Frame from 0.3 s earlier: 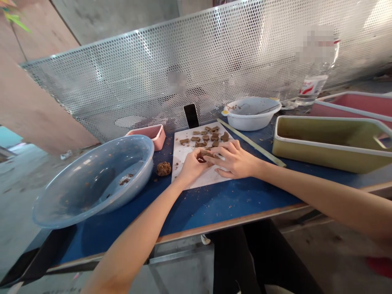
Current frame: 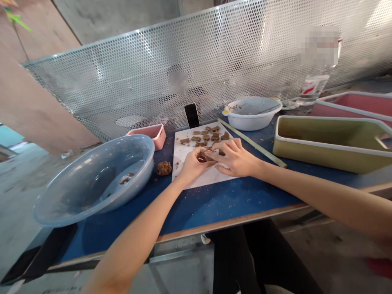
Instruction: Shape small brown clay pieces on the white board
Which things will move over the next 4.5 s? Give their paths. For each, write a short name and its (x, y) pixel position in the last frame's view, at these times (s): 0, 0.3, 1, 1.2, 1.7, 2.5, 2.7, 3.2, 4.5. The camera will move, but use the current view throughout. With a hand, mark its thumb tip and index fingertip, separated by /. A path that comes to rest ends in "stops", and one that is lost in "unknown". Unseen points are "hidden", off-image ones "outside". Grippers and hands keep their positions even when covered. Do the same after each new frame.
left hand: (218, 162)/(210, 156) (218, 162)/(210, 156) (216, 159)/(209, 152) (216, 160)/(209, 152) (212, 156)/(209, 149) (219, 165)/(216, 156) (216, 162)/(218, 157) (215, 163)/(217, 156) (214, 161)/(216, 162)
right hand: (218, 164)/(206, 155) (218, 163)/(206, 155) (219, 164)/(206, 157) (219, 164)/(205, 158) (221, 160)/(207, 147) (217, 156)/(212, 154) (218, 154)/(214, 150) (218, 156)/(211, 147) (217, 162)/(211, 155)

